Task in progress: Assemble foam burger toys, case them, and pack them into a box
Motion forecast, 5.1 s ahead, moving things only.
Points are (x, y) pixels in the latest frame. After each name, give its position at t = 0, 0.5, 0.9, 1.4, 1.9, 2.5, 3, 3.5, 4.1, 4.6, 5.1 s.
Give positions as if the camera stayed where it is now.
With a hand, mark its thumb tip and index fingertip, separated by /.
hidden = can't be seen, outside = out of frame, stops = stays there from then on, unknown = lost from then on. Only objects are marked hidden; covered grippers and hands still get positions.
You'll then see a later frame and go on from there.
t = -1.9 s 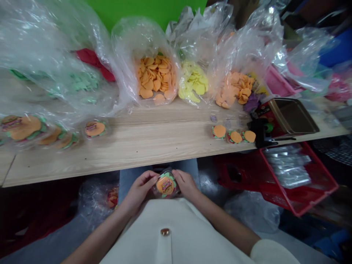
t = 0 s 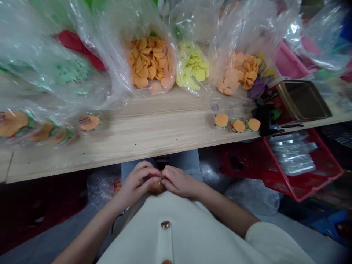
foam burger toy in clear case: (156, 186) (155, 185) (169, 144) (179, 128) (179, 125) (178, 121) (171, 122) (168, 123) (109, 138) (87, 135) (90, 129)
left hand: (156, 178)/(161, 175) (158, 174)/(160, 174) (168, 146)/(168, 137) (179, 127)/(176, 125) unknown
right hand: (163, 181)/(164, 183) (163, 180)/(164, 182) (188, 144)/(185, 151) (293, 119)/(292, 123) (281, 134)/(275, 137) (188, 137)/(195, 119) (185, 142)/(190, 130) (168, 141)/(164, 142) (119, 152)/(87, 123) (102, 137)/(77, 118) (111, 136)/(109, 136)

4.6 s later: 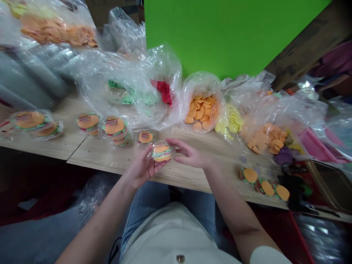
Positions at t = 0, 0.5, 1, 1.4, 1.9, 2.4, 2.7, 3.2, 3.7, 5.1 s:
foam burger toy in clear case: (162, 153) (165, 148) (171, 146) (169, 145) (174, 147) (170, 144) (169, 146) (177, 152) (170, 146) (148, 131)
foam burger toy in clear case: (250, 175) (250, 175) (250, 175) (250, 175) (250, 175) (250, 175) (250, 175) (250, 175) (250, 175) (240, 176)
left hand: (154, 145)/(165, 148) (160, 146)/(166, 141) (167, 149)/(167, 142) (165, 149)/(162, 141) (170, 152)/(167, 145) (168, 149)/(165, 139) (170, 152)/(164, 143) (178, 158)/(171, 146) (165, 147)/(166, 140) (231, 176)/(228, 175)
right hand: (175, 159)/(168, 141) (179, 160)/(177, 160) (183, 158)/(183, 160) (183, 159)/(181, 158) (191, 161)/(188, 162) (197, 155)/(187, 156) (200, 160)/(197, 160) (192, 159)/(190, 163) (189, 168)/(189, 151) (245, 155)/(243, 154)

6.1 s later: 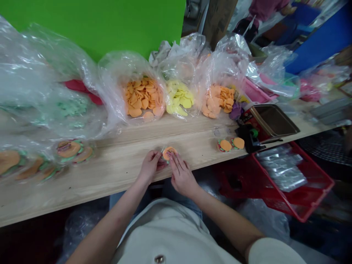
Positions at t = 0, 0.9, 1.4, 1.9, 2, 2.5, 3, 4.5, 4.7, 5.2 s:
foam burger toy in clear case: (169, 154) (158, 213) (156, 219) (154, 207) (154, 208) (152, 180) (149, 171) (157, 216) (161, 210) (162, 210)
left hand: (163, 153)/(160, 156) (149, 207)/(152, 207) (152, 220)/(154, 211) (157, 213)/(156, 194) (158, 212)/(156, 191) (154, 180)/(148, 168) (148, 170)/(147, 164) (152, 200)/(156, 198) (157, 195)/(160, 195) (152, 208)/(152, 204)
right hand: (175, 175)/(171, 158) (155, 186)/(158, 194) (148, 196)/(157, 203) (161, 186)/(164, 198) (160, 185)/(164, 198) (167, 169)/(164, 180) (160, 180)/(156, 183) (165, 202)/(171, 207) (164, 190)/(170, 198) (160, 189)/(168, 198)

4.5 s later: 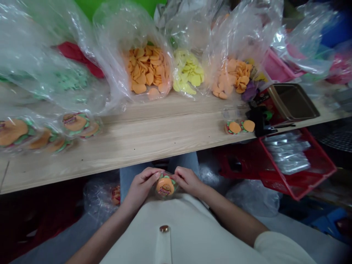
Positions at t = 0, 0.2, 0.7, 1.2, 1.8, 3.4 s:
foam burger toy in clear case: (166, 186) (169, 182) (170, 182) (169, 186) (166, 185) (162, 153)
left hand: (161, 173)/(164, 172) (165, 169)/(167, 169) (160, 180)/(160, 177) (162, 176)/(164, 175) (159, 173)/(159, 175) (162, 152)/(155, 145)
right hand: (172, 176)/(178, 181) (171, 165)/(177, 173) (167, 164)/(175, 173) (166, 167)/(172, 176) (175, 176)/(178, 184) (178, 150)/(175, 157)

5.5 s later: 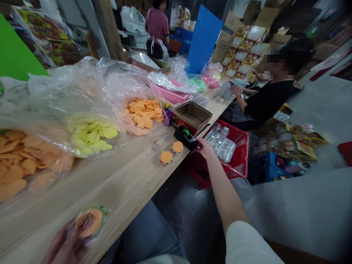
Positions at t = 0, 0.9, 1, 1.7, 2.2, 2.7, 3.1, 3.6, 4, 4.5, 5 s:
foam burger toy in clear case: hidden hidden hidden (78, 226) (41, 259) (46, 256) (53, 252) (32, 257) (39, 263) (44, 262) outside
right hand: (198, 139)/(197, 140) (199, 139)/(200, 141) (200, 141)/(201, 143) (119, 225)/(116, 207) (76, 263)/(87, 215) (79, 257)/(90, 212) (78, 255)/(95, 211) outside outside outside outside

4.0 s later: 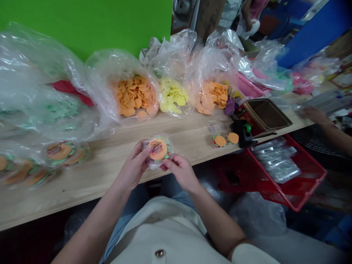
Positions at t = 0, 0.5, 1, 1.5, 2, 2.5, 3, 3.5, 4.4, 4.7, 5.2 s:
foam burger toy in clear case: (158, 150) (158, 151) (154, 152) (142, 151) (122, 144) (119, 147) stops
foam burger toy in clear case: (219, 141) (219, 141) (219, 141) (219, 141) (220, 141) (180, 151) (167, 150) (169, 153) (159, 170) (158, 167) (159, 214)
left hand: (152, 148)/(155, 143) (153, 149)/(156, 147) (148, 149)/(150, 148) (136, 148)/(140, 147) (137, 157)/(132, 147) (168, 151)/(171, 150) (159, 152)/(162, 152) (161, 151)/(161, 153) (160, 171)/(155, 160) (159, 168)/(153, 157) (147, 210)/(151, 203)
right hand: (165, 160)/(164, 164) (164, 157)/(164, 164) (164, 158)/(158, 166) (149, 180)/(153, 179) (216, 122)/(211, 118) (187, 126)/(186, 128) (169, 165)/(167, 147) (164, 135)/(170, 143) (160, 149)/(167, 161) (160, 145)/(166, 157) (161, 196)/(167, 203)

